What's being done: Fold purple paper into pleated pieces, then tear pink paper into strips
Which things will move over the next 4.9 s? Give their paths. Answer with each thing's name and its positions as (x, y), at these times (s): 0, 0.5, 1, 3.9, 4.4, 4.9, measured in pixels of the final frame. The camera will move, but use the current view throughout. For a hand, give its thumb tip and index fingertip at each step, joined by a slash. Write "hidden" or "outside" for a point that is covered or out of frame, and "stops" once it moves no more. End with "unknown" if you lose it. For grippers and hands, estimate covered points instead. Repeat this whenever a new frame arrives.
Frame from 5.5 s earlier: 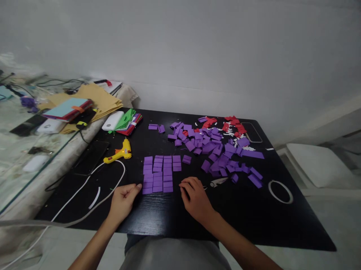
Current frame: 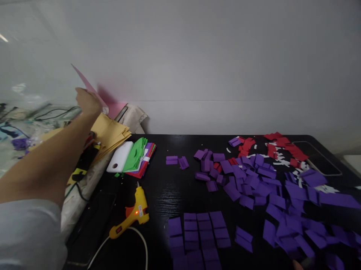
pink paper sheet: hidden (69, 72) hidden (276, 194) (226, 156) (274, 196)

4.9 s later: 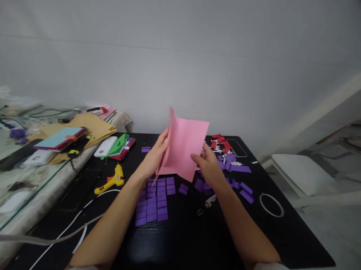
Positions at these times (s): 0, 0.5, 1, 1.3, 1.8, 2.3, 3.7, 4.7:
pink paper sheet: (180, 147) (180, 155) (177, 161) (175, 163) (175, 165) (174, 164) (181, 170) (181, 173)
left hand: (171, 139)/(173, 133) (180, 150)/(169, 139) (173, 147)/(174, 141) (173, 148)/(171, 145) (172, 149)/(169, 147) (170, 149)/(168, 145) (160, 140)/(157, 143) (157, 137)/(157, 141)
right hand: (190, 154)/(190, 145) (192, 157)/(191, 143) (193, 150)/(190, 147) (197, 148)/(195, 147) (204, 147)/(205, 141) (204, 146)/(205, 142) (205, 146)/(207, 139) (205, 147)/(208, 142)

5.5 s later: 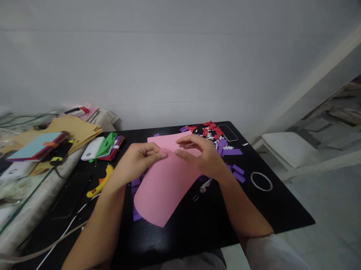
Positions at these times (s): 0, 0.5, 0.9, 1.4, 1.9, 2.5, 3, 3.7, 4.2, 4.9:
pink paper sheet: (164, 184) (173, 160) (166, 157) (170, 161) (170, 162) (171, 163) (171, 163) (170, 165) (163, 156) (163, 155)
left hand: (166, 154)/(162, 160) (155, 151)/(151, 155) (153, 144)/(151, 146) (153, 142)/(150, 142) (171, 152)/(167, 143) (169, 148)/(170, 142) (169, 149)/(172, 143) (170, 149)/(170, 149) (140, 133)/(139, 134) (136, 133)/(134, 134)
right hand: (175, 151)/(176, 144) (192, 132)/(194, 136) (182, 155)/(183, 148) (183, 145)/(187, 139) (173, 149)/(171, 143) (177, 145)/(176, 140) (177, 145)/(177, 140) (173, 147)/(171, 144) (185, 140)/(188, 133) (190, 133)/(188, 135)

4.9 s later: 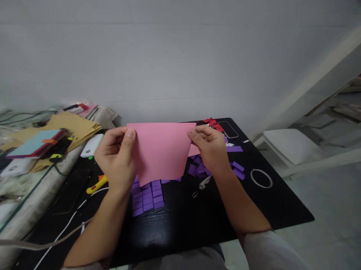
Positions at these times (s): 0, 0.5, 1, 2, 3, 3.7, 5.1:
pink paper sheet: (161, 152) (169, 165) (172, 175) (175, 224) (180, 222) (179, 224) (174, 219)
group of pleated purple paper pieces: (148, 196) (148, 196) (148, 196) (148, 196) (145, 186) (147, 180) (145, 178)
left hand: (133, 129)/(131, 130) (152, 139)/(151, 131) (163, 149)/(159, 155) (148, 205)/(147, 208) (156, 198)/(157, 195) (155, 189)/(160, 176) (165, 222)/(169, 201)
right hand: (188, 130)/(186, 132) (178, 143)/(180, 145) (172, 160)/(173, 163) (195, 189)/(192, 188) (180, 218)/(174, 206) (178, 222)/(170, 209) (172, 218)/(166, 203)

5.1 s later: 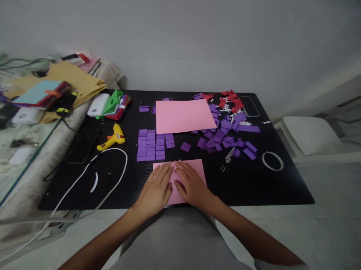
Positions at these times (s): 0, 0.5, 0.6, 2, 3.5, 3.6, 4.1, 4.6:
left hand: (169, 183)/(175, 167) (179, 179)/(177, 164) (180, 178)/(177, 163) (163, 179)/(161, 164) (165, 161)/(162, 169) (161, 162)/(158, 169) (151, 161)/(149, 170) (169, 162)/(163, 170)
right hand: (176, 181)/(171, 169) (194, 174)/(190, 166) (195, 174)/(191, 165) (188, 159)/(189, 165) (183, 164)/(182, 166) stops

